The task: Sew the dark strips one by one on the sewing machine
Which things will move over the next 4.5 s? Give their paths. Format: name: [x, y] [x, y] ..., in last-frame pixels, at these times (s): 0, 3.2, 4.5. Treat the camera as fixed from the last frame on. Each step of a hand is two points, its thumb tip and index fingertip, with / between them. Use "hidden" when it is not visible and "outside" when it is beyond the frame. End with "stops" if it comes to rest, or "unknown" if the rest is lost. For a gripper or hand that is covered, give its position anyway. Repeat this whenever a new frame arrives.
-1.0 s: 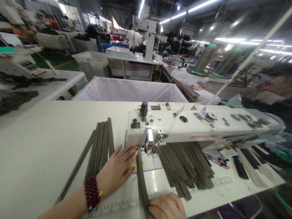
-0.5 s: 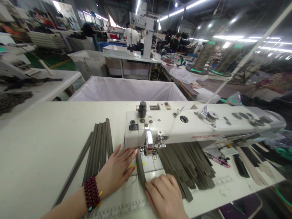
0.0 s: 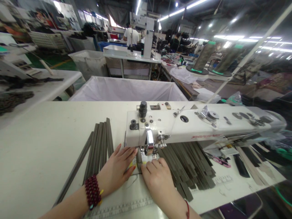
dark olive fabric strip: hidden [142, 185] [139, 159]
right hand: [144, 167]/[144, 172] [149, 211]/[145, 213] [144, 163]/[143, 166]

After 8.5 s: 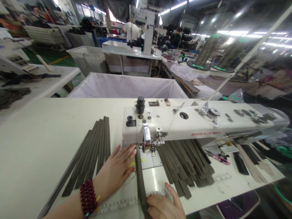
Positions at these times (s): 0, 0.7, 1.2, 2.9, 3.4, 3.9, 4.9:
dark olive fabric strip: [141, 181] [139, 163] [137, 156] hidden hidden hidden hidden
dark olive fabric strip: hidden hidden hidden hidden [139, 181] [140, 182] [138, 160]
left hand: [133, 166]/[137, 152] [132, 162]/[137, 150] [133, 162]/[138, 150] [125, 174]/[128, 161] [133, 169]/[137, 154] [133, 168]/[137, 153] [134, 166]/[137, 150]
right hand: [156, 209]/[149, 210] [146, 176]/[145, 178] [142, 157]/[142, 162] unknown

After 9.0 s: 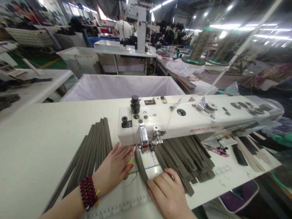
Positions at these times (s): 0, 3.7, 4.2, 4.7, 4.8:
dark olive fabric strip: hidden [139, 184] [141, 184] [141, 181] [141, 178]
left hand: [131, 162]/[136, 151] [130, 168]/[136, 154] [130, 168]/[137, 155] [132, 165]/[137, 151] [132, 163]/[137, 150]

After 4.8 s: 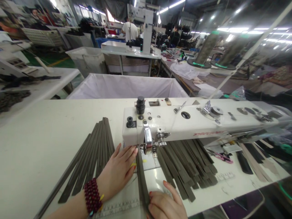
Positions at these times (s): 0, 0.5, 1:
dark olive fabric strip: [141, 179] [141, 166] [139, 158]
right hand: [154, 209]/[150, 208] [148, 182]/[146, 182] [143, 164]/[144, 170]

